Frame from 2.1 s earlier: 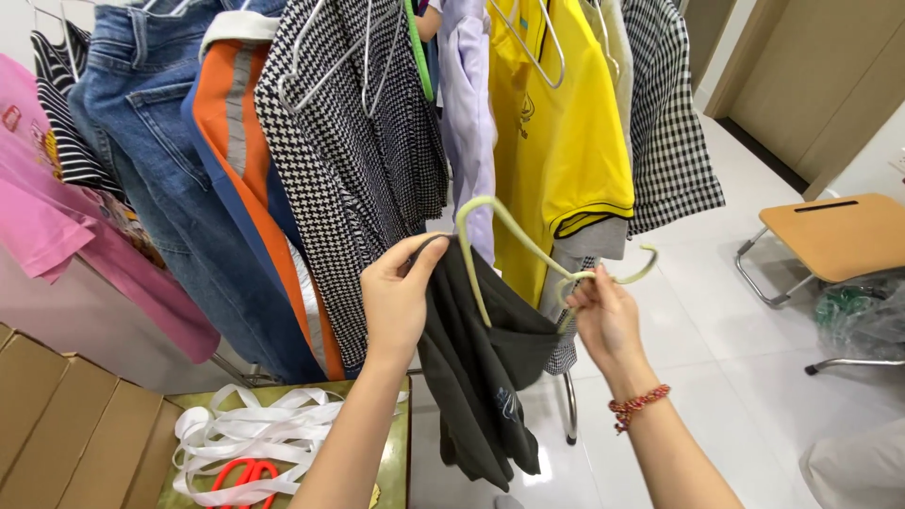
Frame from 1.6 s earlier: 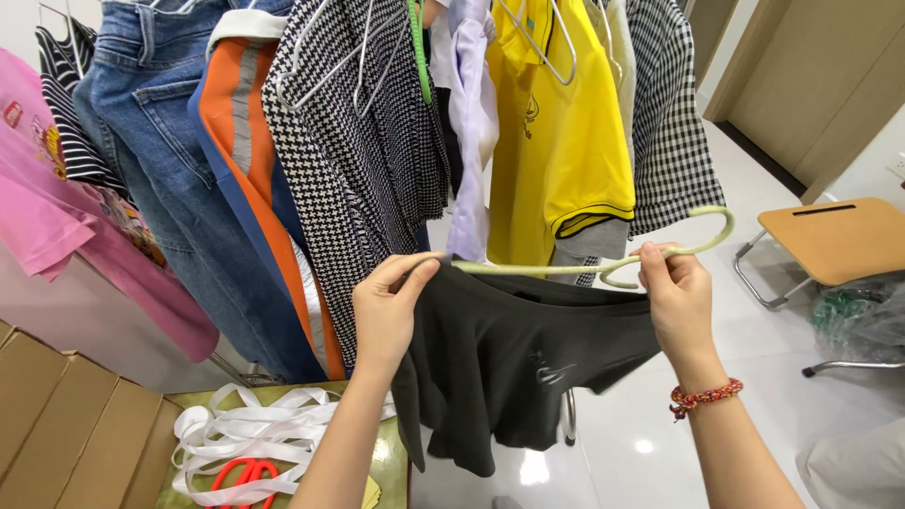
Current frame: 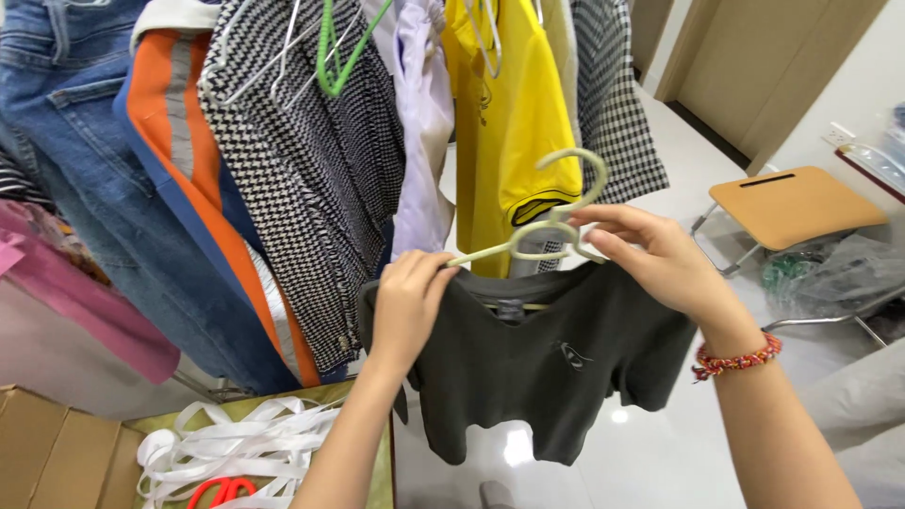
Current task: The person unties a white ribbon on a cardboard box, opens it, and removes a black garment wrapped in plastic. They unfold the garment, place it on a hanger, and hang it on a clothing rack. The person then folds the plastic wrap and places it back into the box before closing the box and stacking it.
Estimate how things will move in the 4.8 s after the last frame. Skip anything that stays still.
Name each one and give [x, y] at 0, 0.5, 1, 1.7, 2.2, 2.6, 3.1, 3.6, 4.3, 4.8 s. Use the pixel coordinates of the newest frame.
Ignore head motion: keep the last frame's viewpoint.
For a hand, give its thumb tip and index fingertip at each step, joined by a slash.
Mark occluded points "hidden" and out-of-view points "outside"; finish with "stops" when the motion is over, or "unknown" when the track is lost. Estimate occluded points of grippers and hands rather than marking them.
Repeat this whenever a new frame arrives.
black T-shirt: [523, 351] [503, 333] [508, 347] [639, 354] [513, 256] [447, 137] [436, 184] hidden hidden hidden
pale green plastic hanger: [540, 243] [487, 224] [492, 240] [547, 147] outside outside outside hidden hidden hidden
left hand: [455, 268]/[454, 260] [410, 255]/[409, 249] [412, 262]/[410, 254] [443, 237]/[425, 207] [424, 230]/[420, 221] [423, 178]/[438, 168] [402, 183]/[415, 174] outside/[262, 506] outside outside
right hand: [591, 237]/[569, 220] [652, 286]/[673, 285] [641, 313]/[610, 313] [814, 273]/[690, 264] [516, 147]/[502, 115] [434, 42]/[426, 22] [421, 62]/[442, 10] outside outside outside

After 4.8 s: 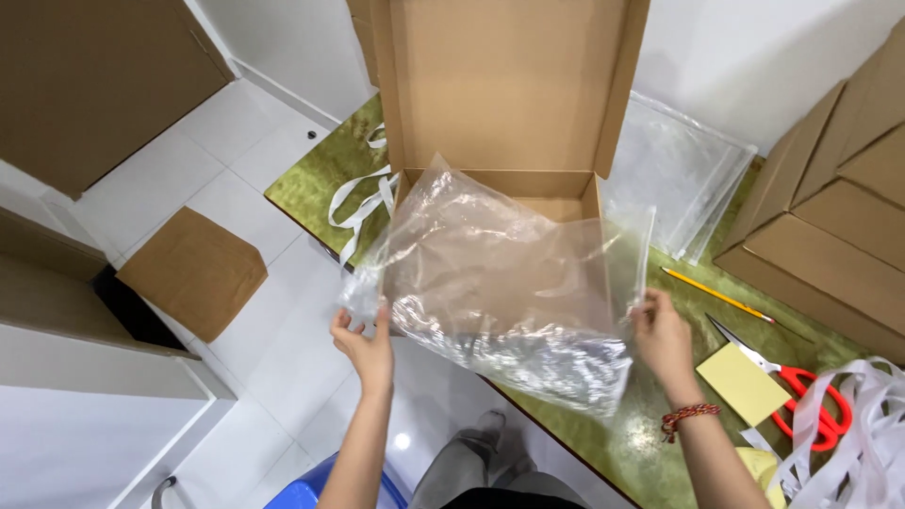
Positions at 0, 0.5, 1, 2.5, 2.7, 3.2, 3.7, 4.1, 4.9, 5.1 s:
clear plastic bag: [502, 294] [526, 282] [530, 311] [580, 282] [585, 301] [577, 299] [568, 298] [601, 292] [746, 97] [719, 65]
cardboard box with hinged lid: [502, 177] [502, 177] [502, 177] [498, 170] [496, 168] [497, 178] [441, 181] [408, 159] stops
left hand: [387, 313]/[347, 312] [350, 312]/[356, 320] [389, 263]/[372, 259] [396, 183]/[396, 214] [393, 149]/[392, 158] [395, 125]/[394, 148] [333, 146]/[333, 177] [441, 237]/[439, 245] [648, 62]/[645, 39] [648, 29]/[641, 11]
right hand: [634, 313]/[642, 294] [673, 294]/[675, 285] [670, 290]/[670, 282] [737, 257]/[729, 252] [742, 267]/[735, 260] [729, 280]/[716, 274] [710, 259]/[708, 256] [770, 248]/[770, 242] [887, 180]/outside [788, 160]/[835, 91]

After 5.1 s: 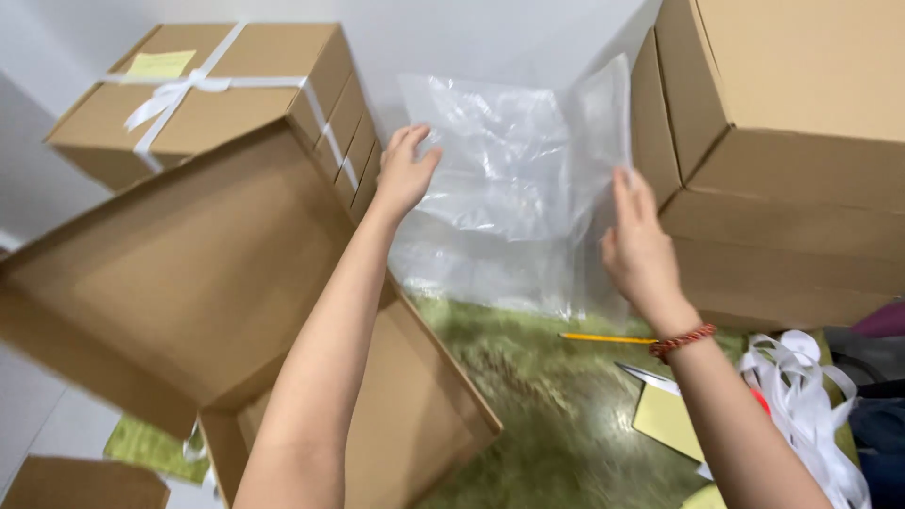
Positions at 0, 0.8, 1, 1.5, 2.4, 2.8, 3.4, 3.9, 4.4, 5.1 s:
clear plastic bag: [516, 170] [474, 249] [475, 245] [479, 252] stops
cardboard box with hinged lid: [240, 346] [240, 346] [240, 346] [307, 337] [370, 422] [377, 410] [384, 408] [428, 406] [454, 451] [454, 432]
left hand: [442, 148]/[429, 129] [487, 317]/[473, 297] [487, 307]/[475, 287] [367, 359]/[381, 354] outside outside outside outside outside outside/[210, 479]
right hand: [612, 236]/[617, 172] [550, 270]/[556, 236] [517, 296]/[524, 274] [359, 248]/[366, 227] [461, 342]/[475, 283] [520, 393]/[506, 398] [527, 408]/[514, 411] [595, 387]/[583, 378] [640, 383]/[614, 349] [668, 369]/[610, 319]

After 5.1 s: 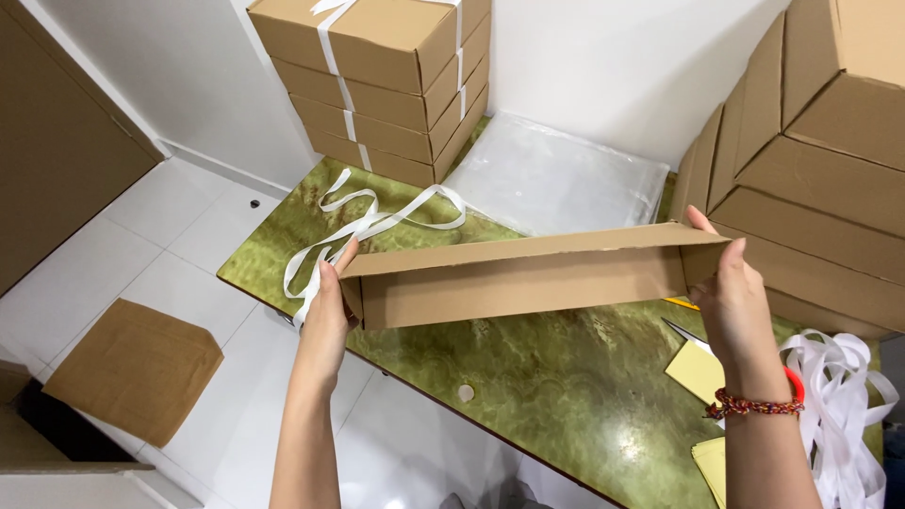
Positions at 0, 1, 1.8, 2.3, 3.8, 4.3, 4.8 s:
cardboard box with hinged lid: [530, 276] [513, 264] [650, 121] outside [783, 59] hidden hidden
left hand: [321, 258]/[355, 238] [391, 287]/[342, 255] [389, 228]/[400, 195] [817, 129]/[786, 71] [438, 279]/[441, 271] [366, 252]/[371, 240] [451, 229]/[452, 221]
right hand: [737, 234]/[689, 214] [663, 267]/[657, 249] [860, 261]/outside outside [559, 204]/[560, 177] [431, 257]/[432, 240] [450, 249]/[467, 227]

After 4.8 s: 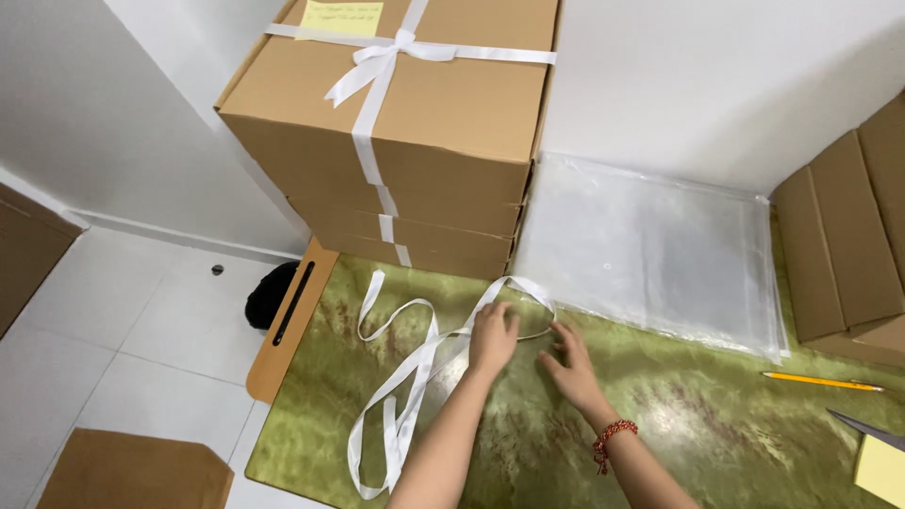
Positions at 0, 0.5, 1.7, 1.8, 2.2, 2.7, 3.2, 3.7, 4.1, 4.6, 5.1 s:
white ribbon: [424, 353] [428, 353] outside outside outside outside outside outside outside outside outside
left hand: [516, 320]/[513, 306] [512, 282]/[508, 277] outside outside unknown
right hand: [534, 358]/[544, 321] [526, 388]/[525, 353] outside outside outside unknown

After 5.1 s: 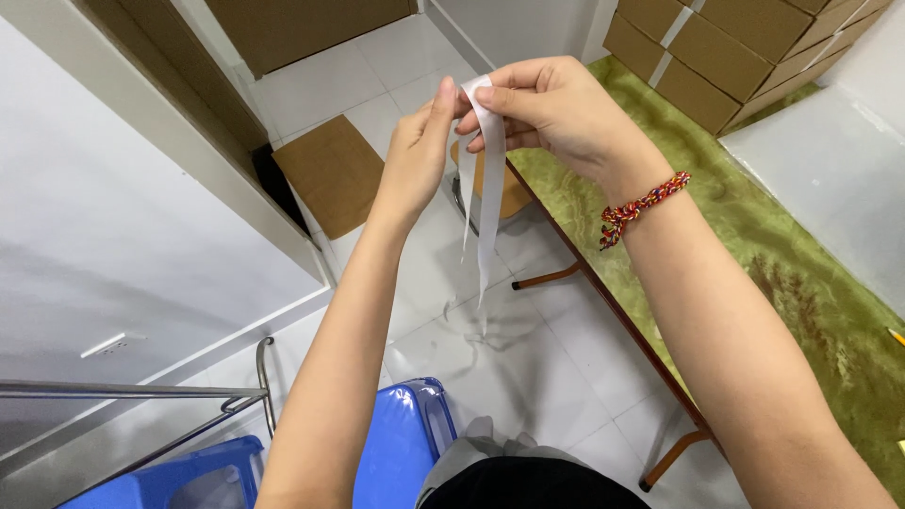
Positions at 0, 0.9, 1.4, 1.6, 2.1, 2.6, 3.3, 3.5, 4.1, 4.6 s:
white ribbon: [486, 170] [500, 149] [518, 175] [503, 207] [480, 204] [425, 200] [560, 210] [564, 199] [567, 184] [563, 174]
left hand: [449, 83]/[491, 110] [496, 120]/[482, 115] [534, 202]/[552, 212] [541, 182]/[559, 175] [521, 102]/[541, 95] [337, 57]/[347, 47] [458, 262]/[483, 277] [496, 211]/[501, 222] [550, 182]/[549, 177] [606, 204]/[581, 233]
right hand: [475, 92]/[463, 107] [509, 44]/[488, 30] [545, 56]/[535, 43] [539, 158]/[533, 153] [466, 253]/[459, 248] [494, 297]/[495, 314] [565, 147]/[555, 164] [567, 132]/[555, 139] [577, 103]/[554, 104] [577, 97]/[554, 94]

